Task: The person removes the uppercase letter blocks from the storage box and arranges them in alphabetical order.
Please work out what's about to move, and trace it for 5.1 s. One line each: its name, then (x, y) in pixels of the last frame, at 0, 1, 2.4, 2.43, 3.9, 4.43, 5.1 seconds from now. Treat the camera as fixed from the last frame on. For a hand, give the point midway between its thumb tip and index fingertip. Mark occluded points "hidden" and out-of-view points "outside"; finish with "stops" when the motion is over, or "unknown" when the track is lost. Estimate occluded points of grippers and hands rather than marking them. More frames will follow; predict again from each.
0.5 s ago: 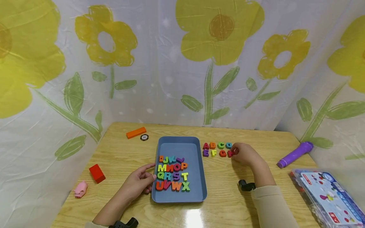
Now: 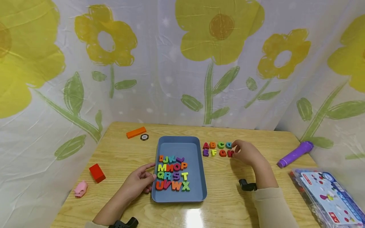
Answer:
orange letter I block: (161, 159) (161, 158) (203, 140) (205, 142) (206, 161) stops
right hand: (225, 150) (157, 158) (197, 142) (198, 144) (200, 147) (167, 148) (161, 158)

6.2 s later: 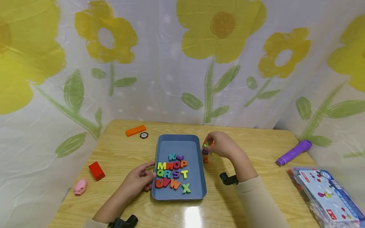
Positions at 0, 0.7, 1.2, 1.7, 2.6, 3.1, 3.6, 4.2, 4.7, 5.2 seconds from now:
green letter J block: (206, 144) (214, 158) stops
teal letter K block: (172, 157) (172, 157) (172, 157) (172, 157) (171, 157) (185, 144) (221, 153) (223, 160) stops
right hand: (200, 146) (208, 159) (209, 158) (188, 137) (169, 156) (182, 145) (217, 153) (220, 160) (217, 156) (182, 148)

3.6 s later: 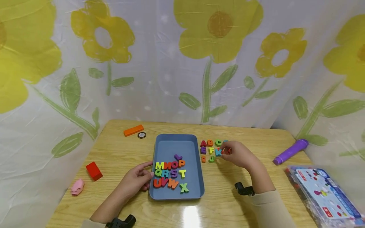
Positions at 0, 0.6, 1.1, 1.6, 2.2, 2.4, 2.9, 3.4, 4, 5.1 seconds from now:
teal letter K block: (218, 152) (221, 159) stops
purple letter L block: (178, 157) (178, 157) (178, 157) (178, 157) (176, 155) (176, 155) (187, 146) (227, 152) (231, 160) (231, 160)
right hand: (215, 152) (218, 159) (215, 155) (180, 148) (175, 156) (175, 157) (186, 148) (223, 155) (228, 161) (155, 164)

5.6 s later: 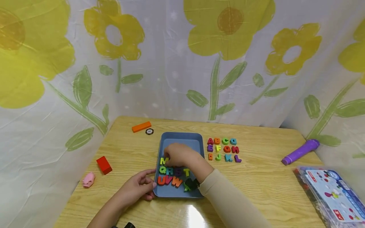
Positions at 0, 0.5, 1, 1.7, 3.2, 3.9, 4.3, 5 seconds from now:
yellow letter M block: (164, 161) (172, 147) (213, 157) (212, 164) hidden (212, 164) stops
red-orange letter N block: (174, 162) (174, 162) (174, 162) (174, 162) (170, 161) (220, 157) (221, 164) (221, 165)
right hand: (162, 162) (170, 149) (209, 158) (208, 165) (170, 162) (216, 157) (218, 164) (218, 161)

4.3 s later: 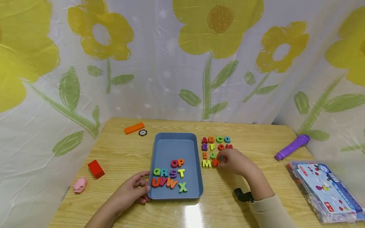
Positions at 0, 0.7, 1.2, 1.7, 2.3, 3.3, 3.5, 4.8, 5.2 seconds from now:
crimson letter O block: (175, 163) (175, 163) (175, 163) (173, 163) (185, 149) (224, 163) (224, 164) hidden (225, 165)
right hand: (213, 163) (212, 160) (175, 150) (169, 164) (181, 152) (218, 165) (218, 166) (177, 158) (178, 162)

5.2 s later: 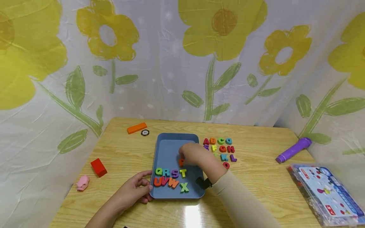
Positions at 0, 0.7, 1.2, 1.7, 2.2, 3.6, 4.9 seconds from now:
orange letter P block: (181, 162) (202, 150) (236, 164) (236, 166) (236, 167) (236, 167) hidden
green letter Q block: (159, 171) (159, 171) (159, 171) (159, 171) (159, 171) (159, 171) (211, 172)
left hand: (149, 178) (149, 178) (150, 177) (149, 177) (150, 176) (154, 141) (152, 139)
right hand: (180, 162) (199, 151) (232, 164) (231, 166) (225, 160) (157, 171) (206, 174)

